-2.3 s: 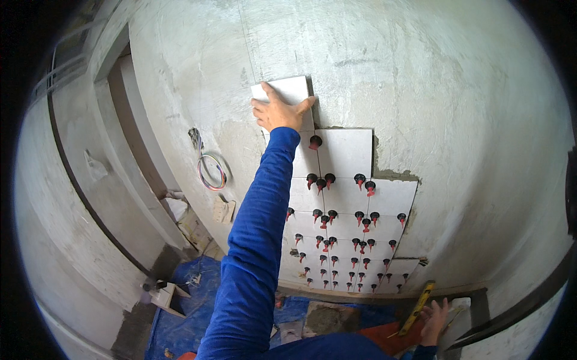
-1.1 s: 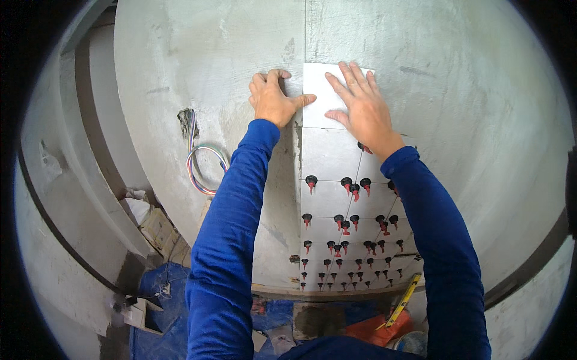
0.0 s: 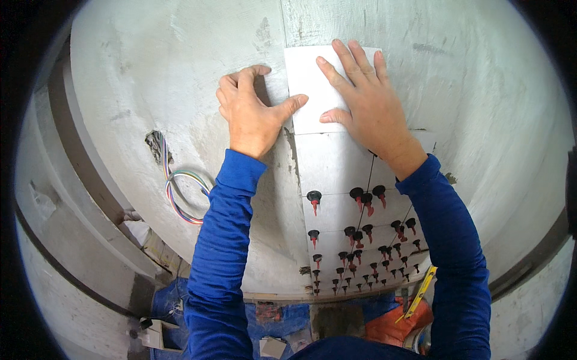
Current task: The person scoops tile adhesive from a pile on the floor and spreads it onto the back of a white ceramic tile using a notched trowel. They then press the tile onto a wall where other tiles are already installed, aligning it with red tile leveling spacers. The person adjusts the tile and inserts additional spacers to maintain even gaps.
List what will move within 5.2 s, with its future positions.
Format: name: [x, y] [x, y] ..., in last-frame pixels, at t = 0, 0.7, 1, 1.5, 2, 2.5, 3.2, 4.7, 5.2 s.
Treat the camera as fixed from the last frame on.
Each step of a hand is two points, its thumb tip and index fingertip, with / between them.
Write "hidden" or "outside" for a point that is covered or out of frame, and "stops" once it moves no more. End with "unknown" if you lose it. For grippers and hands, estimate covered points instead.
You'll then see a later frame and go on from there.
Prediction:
left hand: [303, 103]/[264, 73] [296, 116]/[263, 73] [295, 113]/[259, 70] [292, 113]/[254, 73] [294, 114]/[254, 71] [296, 114]/[254, 71] [301, 84]/[260, 74] [289, 96]/[272, 89] [301, 131]/[287, 129]

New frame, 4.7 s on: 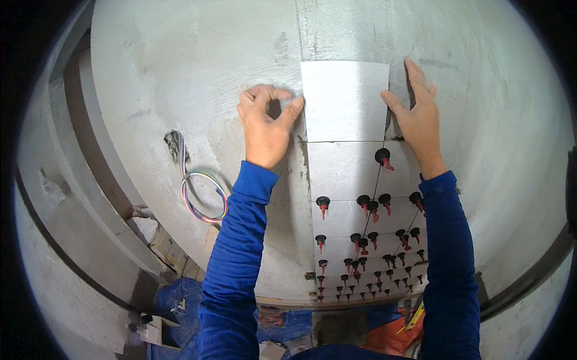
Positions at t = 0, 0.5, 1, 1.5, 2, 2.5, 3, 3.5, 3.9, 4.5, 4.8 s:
left hand: [304, 106]/[287, 98] [314, 139]/[301, 137] [309, 137]/[301, 141] [220, 5]/[237, 12] [288, 127]/[282, 101] [301, 139]/[290, 122] [307, 138]/[290, 122] stops

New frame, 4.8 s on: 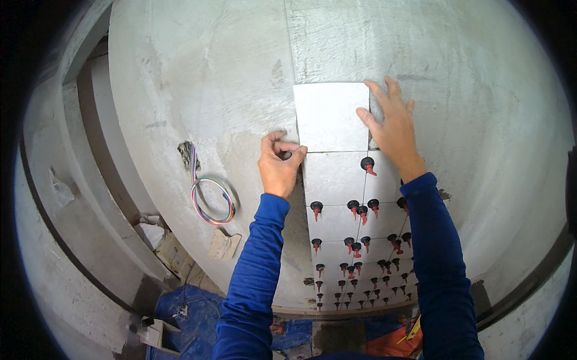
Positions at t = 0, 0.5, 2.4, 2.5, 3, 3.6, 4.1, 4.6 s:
red and black tile leveling spacer: hidden hidden hidden hidden hidden [285, 357] [318, 347] [358, 316]
left hand: [302, 150]/[283, 136] [302, 149]/[283, 135] outside [300, 358]/[295, 356] [296, 354]/[294, 354] [291, 355]/[289, 358] [320, 350]/[317, 346] [364, 320]/[352, 313]
right hand: [360, 111]/[367, 83] [360, 112]/[368, 81] outside outside outside outside [347, 357]/[344, 350] [370, 319]/[365, 310]

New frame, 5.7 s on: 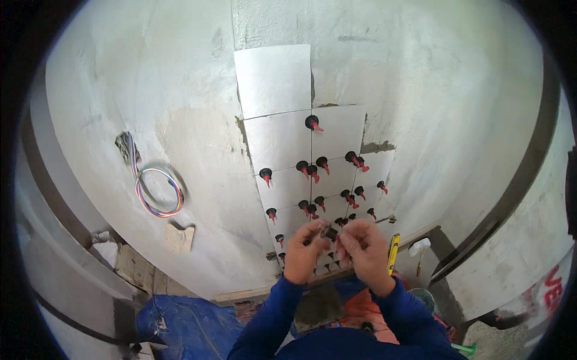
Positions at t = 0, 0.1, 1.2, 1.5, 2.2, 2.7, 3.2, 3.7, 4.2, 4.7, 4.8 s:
red and black tile leveling spacer: [332, 234] [333, 231] [272, 131] [260, 119] [257, 121] [249, 119] [258, 116] stops
red and black tile leveling spacer: hidden hidden [236, 195] [246, 228] [263, 283] [266, 292] [262, 281] [270, 151] [270, 139] hidden hidden
left hand: [325, 232]/[325, 227] [320, 227]/[321, 222] [249, 178]/[250, 179] [255, 217]/[257, 219] [269, 275]/[270, 275] [271, 285]/[272, 287] [268, 272]/[272, 274] [257, 127]/[271, 130] [259, 116]/[265, 123] [247, 125]/[243, 121] [260, 128]/[252, 118]
right hand: [343, 237]/[345, 228] [343, 232]/[345, 223] [286, 134]/[289, 128] [278, 121]/[278, 115] [281, 127]/[274, 122] [268, 120]/[265, 116] [268, 117]/[283, 121] [269, 115]/[276, 132] [267, 116]/[270, 130] [269, 118]/[279, 130] [268, 117]/[276, 129]

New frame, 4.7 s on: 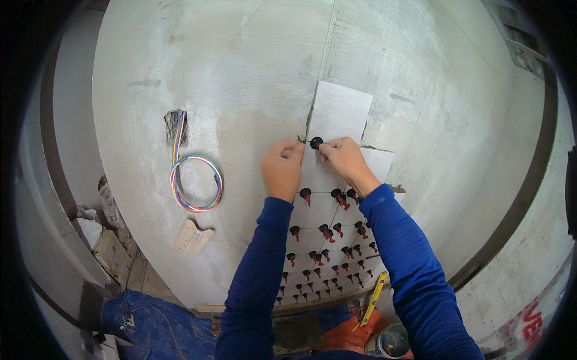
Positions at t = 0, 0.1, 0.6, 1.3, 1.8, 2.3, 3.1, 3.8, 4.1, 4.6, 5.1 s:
red and black tile leveling spacer: hidden hidden hidden hidden hidden hidden [337, 218] [386, 224] [381, 226] [360, 152] [357, 151]
left hand: [303, 148]/[300, 143] [312, 154]/[309, 143] [305, 143]/[296, 132] [318, 153]/[310, 147] [317, 151]/[315, 142] [313, 151]/[316, 141] [332, 227]/[325, 212] [376, 226]/[378, 218] [379, 231]/[375, 215] [325, 253]/[324, 245] [310, 161]/[306, 147]
right hand: [321, 147]/[324, 160] [320, 146]/[322, 158] [319, 146]/[322, 159] [320, 146]/[323, 157] [319, 145]/[322, 155] [320, 147]/[323, 155] [346, 229]/[346, 218] [391, 220]/[389, 215] [387, 227]/[385, 222] [369, 156]/[369, 153] [363, 158]/[363, 153]

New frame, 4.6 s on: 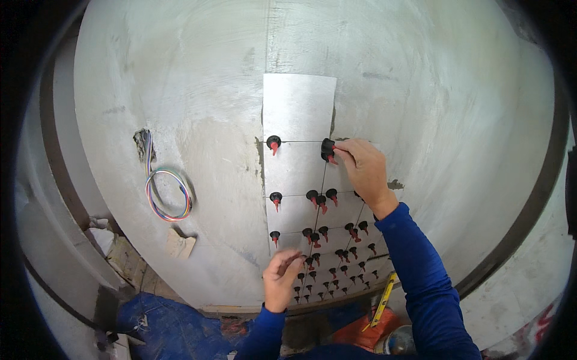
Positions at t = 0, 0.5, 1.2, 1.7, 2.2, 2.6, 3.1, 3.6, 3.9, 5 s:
left hand: [298, 262]/[298, 253] [262, 165]/[254, 151] [312, 98]/[304, 64] [312, 95]/[302, 62] [312, 95]/[302, 61] [314, 93]/[300, 65] [308, 157]/[323, 162] [315, 146]/[326, 153] [316, 141]/[322, 149] [318, 136]/[327, 143]
right hand: [341, 150]/[341, 147] [337, 153]/[335, 148] [333, 160]/[327, 150] [331, 158]/[325, 149] [327, 153]/[333, 151] [328, 151]/[331, 151] [325, 143]/[333, 152] stops

